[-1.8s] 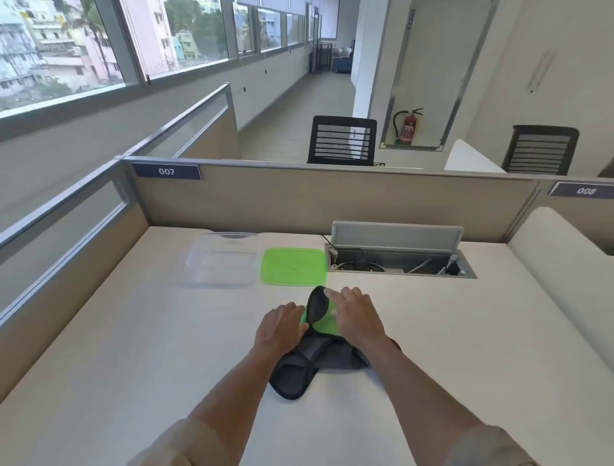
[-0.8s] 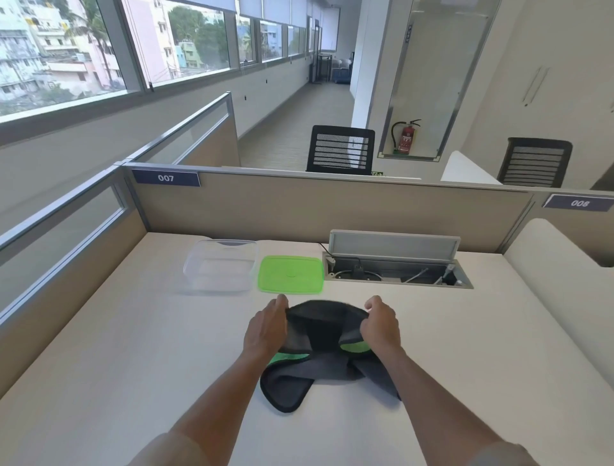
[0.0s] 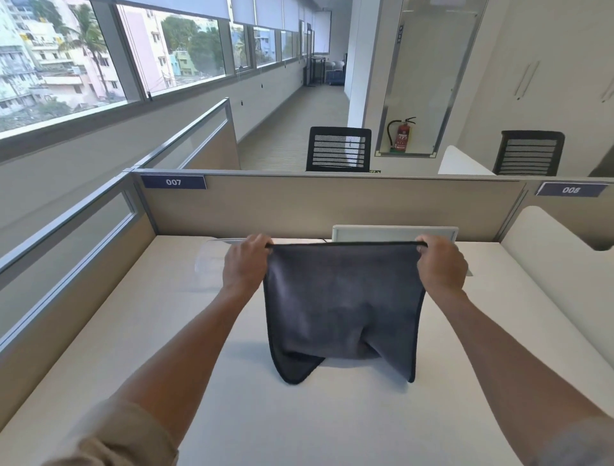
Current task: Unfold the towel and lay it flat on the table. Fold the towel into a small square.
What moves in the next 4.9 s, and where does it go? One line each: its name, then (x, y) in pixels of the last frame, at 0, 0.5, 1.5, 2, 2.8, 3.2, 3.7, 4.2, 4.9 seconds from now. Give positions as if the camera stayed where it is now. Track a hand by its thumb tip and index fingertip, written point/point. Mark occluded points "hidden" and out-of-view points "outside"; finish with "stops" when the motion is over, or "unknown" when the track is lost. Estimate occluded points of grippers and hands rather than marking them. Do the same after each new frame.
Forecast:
dark grey and green towel: (343, 304) (351, 279) (338, 355) (338, 352) (350, 355) (341, 352) (337, 346) (368, 346) (378, 362)
left hand: (265, 249)/(268, 248) (256, 254)/(256, 253) (270, 309)/(261, 297) (277, 306)/(271, 301) (278, 319)/(269, 319) (271, 317)/(270, 324) (282, 295)/(279, 296) (371, 298)/(364, 293) (402, 338)/(398, 328)
right hand: (428, 250)/(421, 245) (467, 263)/(457, 249) (419, 337)/(417, 332) (414, 330)/(411, 329) (303, 342)/(307, 335) (262, 378)/(272, 359) (279, 347)/(278, 341) (365, 354)/(364, 355) (413, 390)/(423, 385)

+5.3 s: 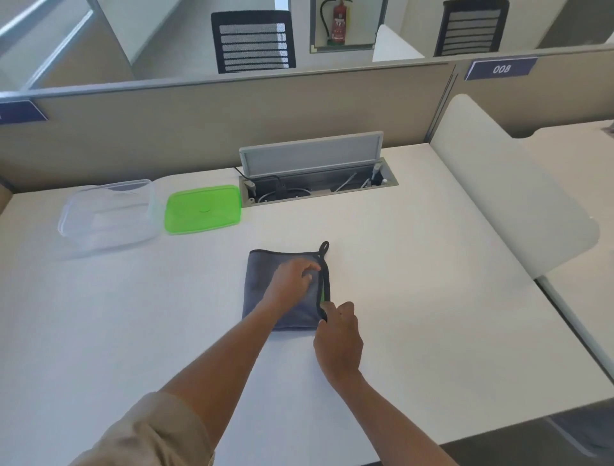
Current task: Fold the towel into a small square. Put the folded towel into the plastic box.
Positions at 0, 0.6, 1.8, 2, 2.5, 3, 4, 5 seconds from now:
dark grey and green towel: (284, 290) (287, 289) (283, 285) (282, 284) (283, 272) (284, 263) (284, 261) (283, 268)
left hand: (304, 280)/(313, 273) (257, 335)/(263, 306) (241, 302)/(243, 302) (247, 322)/(248, 298) (240, 277)/(235, 279) (243, 260)/(238, 269) (278, 270)/(275, 247) (252, 263)/(243, 274)
right hand: (327, 323)/(326, 307) (325, 336)/(315, 315) (326, 324)/(313, 307) (325, 308)/(313, 301) (321, 271)/(317, 262) (317, 244)/(319, 243) (289, 264)/(294, 245) (300, 270)/(315, 270)

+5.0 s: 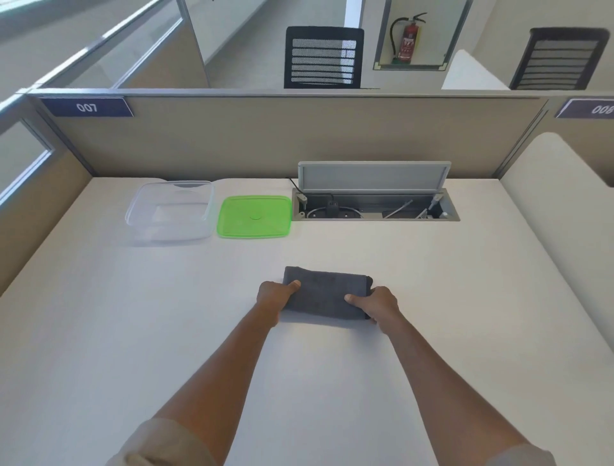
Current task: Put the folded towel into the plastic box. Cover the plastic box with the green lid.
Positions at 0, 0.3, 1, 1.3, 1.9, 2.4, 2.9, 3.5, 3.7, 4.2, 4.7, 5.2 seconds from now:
dark grey and green towel: (327, 293) (319, 293) (224, 252) (178, 210) (165, 192) (169, 205) (176, 210) (177, 211) (172, 209) stops
left hand: (298, 283)/(286, 292) (288, 281)/(287, 288) (187, 245)/(195, 249) (143, 205)/(145, 219) (135, 185)/(132, 196) (143, 201)/(136, 200) (146, 208)/(148, 204) (150, 210)/(150, 210) (145, 206)/(145, 210) (207, 205)/(210, 206) (223, 234)/(234, 229) (224, 233)/(233, 231)
right hand: (346, 299)/(361, 301) (338, 296)/(351, 297) (244, 247)/(255, 243) (206, 206)/(218, 203) (187, 191)/(202, 191) (190, 204)/(205, 193) (203, 205)/(205, 195) (201, 206)/(207, 204) (198, 197)/(199, 202) (259, 204)/(259, 205) (295, 228)/(284, 223) (302, 232)/(290, 227)

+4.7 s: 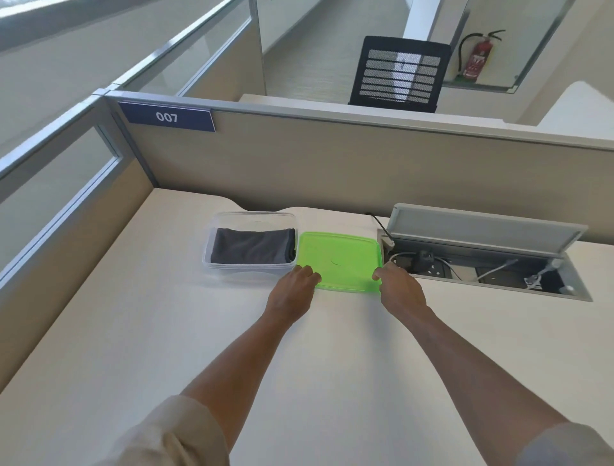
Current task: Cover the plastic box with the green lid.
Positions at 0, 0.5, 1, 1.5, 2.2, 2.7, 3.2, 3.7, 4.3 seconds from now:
green plastic lid: (338, 261) (342, 266) (374, 259) (332, 228) (254, 233) (255, 236) stops
left hand: (306, 285)/(317, 279) (310, 286)/(319, 283) (324, 266)/(334, 261) (282, 231)/(265, 199) (212, 232)/(200, 212) (218, 231)/(206, 216) (222, 234)/(211, 220) (226, 234)/(211, 218) (227, 236)/(211, 216)
right hand: (393, 289)/(377, 278) (403, 297)/(386, 285) (429, 286)/(417, 271) (379, 242)/(388, 223) (293, 221)/(309, 215) (288, 228)/(298, 217) (292, 228)/(297, 213) stops

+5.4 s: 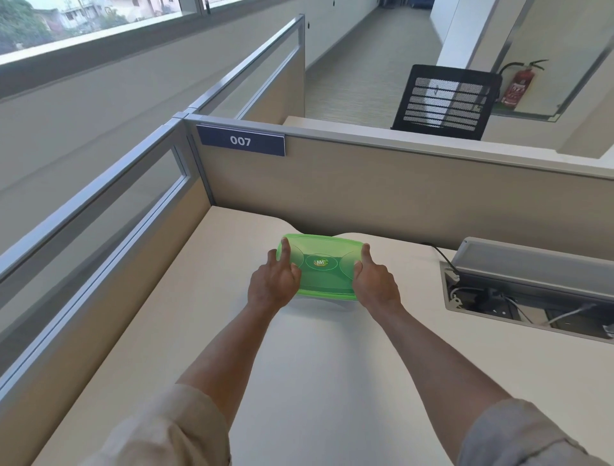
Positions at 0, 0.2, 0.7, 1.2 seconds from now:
left hand: (290, 262)/(281, 238) (294, 262)/(284, 239) (315, 260)/(309, 238) (319, 252)/(310, 224)
right hand: (361, 261)/(368, 244) (357, 261)/(370, 246) (331, 261)/(346, 241) (336, 254)/(351, 234)

